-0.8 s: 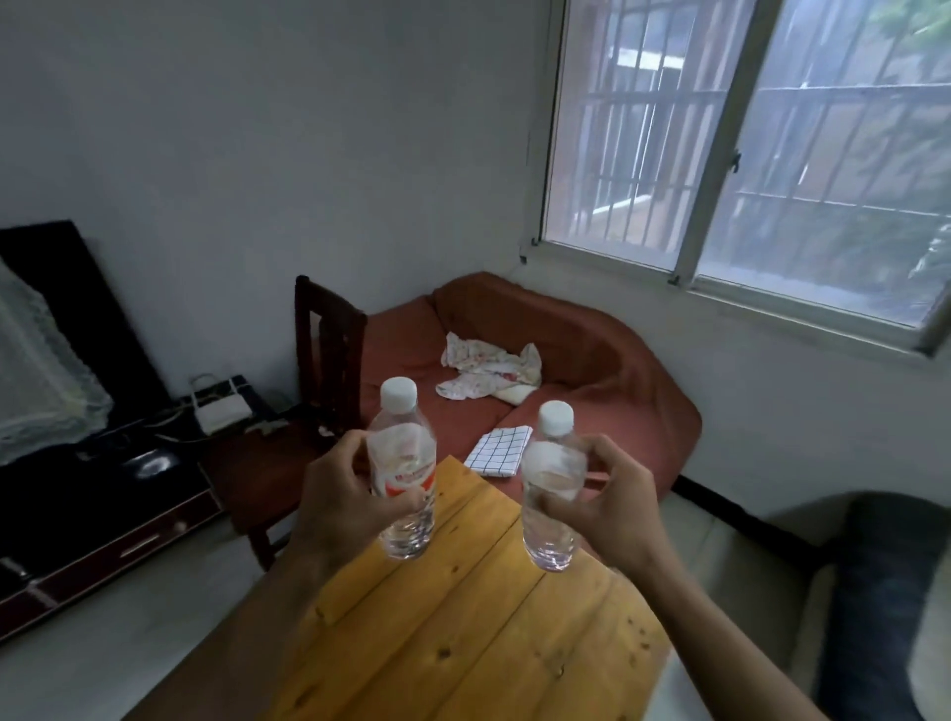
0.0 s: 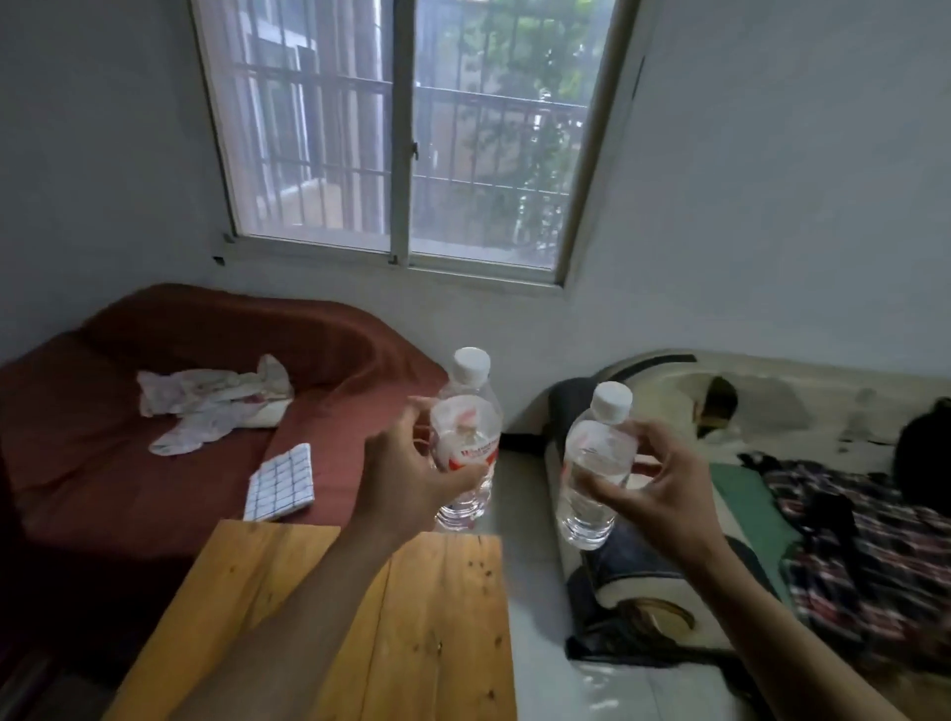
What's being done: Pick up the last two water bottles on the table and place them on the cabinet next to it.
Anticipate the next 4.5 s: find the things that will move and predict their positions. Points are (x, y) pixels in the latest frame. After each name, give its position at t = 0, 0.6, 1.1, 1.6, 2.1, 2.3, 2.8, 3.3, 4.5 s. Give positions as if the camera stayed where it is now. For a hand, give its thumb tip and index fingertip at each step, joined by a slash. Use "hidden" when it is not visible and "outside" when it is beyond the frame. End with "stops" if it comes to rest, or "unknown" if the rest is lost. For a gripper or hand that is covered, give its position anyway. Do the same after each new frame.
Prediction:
clear water bottle with white cap and red-white label: (465, 443) outside hidden hidden hidden hidden hidden hidden hidden
clear water bottle with white cap and red-white label: (597, 467) outside hidden hidden hidden hidden hidden hidden hidden
left hand: (489, 474)/(453, 417) outside/(948, 686) unknown
right hand: (576, 483)/(602, 435) outside unknown

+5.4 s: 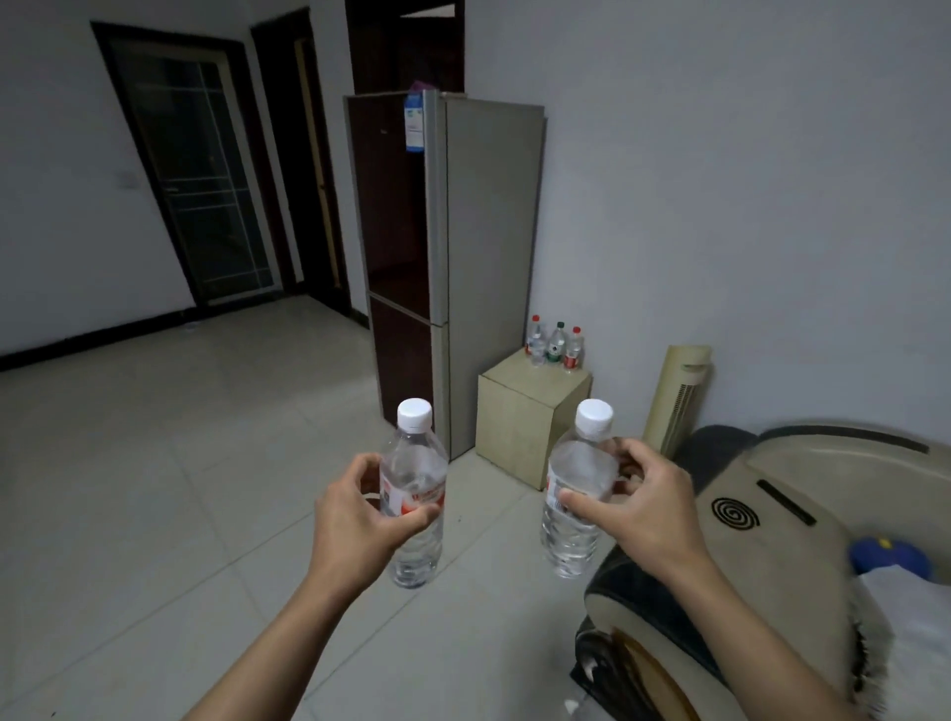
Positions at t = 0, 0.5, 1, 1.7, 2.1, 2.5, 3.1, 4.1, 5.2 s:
clear water bottle with white cap and red-white label: (413, 495) (453, 373) (449, 309) (492, 273) (509, 263) (513, 254) (532, 261) (521, 305) (522, 343)
clear water bottle with white cap and red-white label: (580, 489) (565, 369) (533, 305) (557, 273) (565, 264) (569, 253) (579, 269) (558, 310) (552, 339)
left hand: (436, 514)/(402, 479) (467, 382)/(447, 358) (457, 315)/(442, 296) (500, 280)/(490, 264) (517, 266)/(508, 255) (518, 257)/(509, 246) (540, 263)/(529, 256) (529, 308)/(520, 299) (526, 346)/(521, 336)
right hand: (561, 500)/(592, 456) (553, 377)/(572, 346) (525, 308)/(542, 287) (548, 271)/(564, 263) (558, 264)/(571, 254) (562, 254)/(575, 244) (574, 270)/(583, 264) (554, 314)/(560, 305) (546, 342)/(553, 334)

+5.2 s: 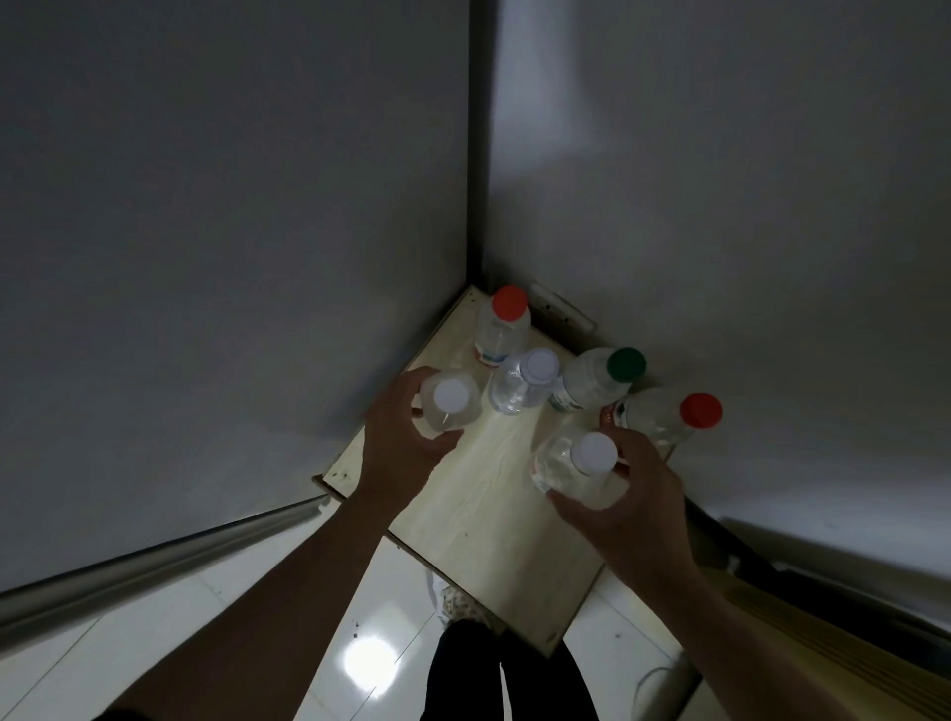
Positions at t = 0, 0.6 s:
left hand: (464, 429)/(442, 379) (455, 472)/(417, 418)

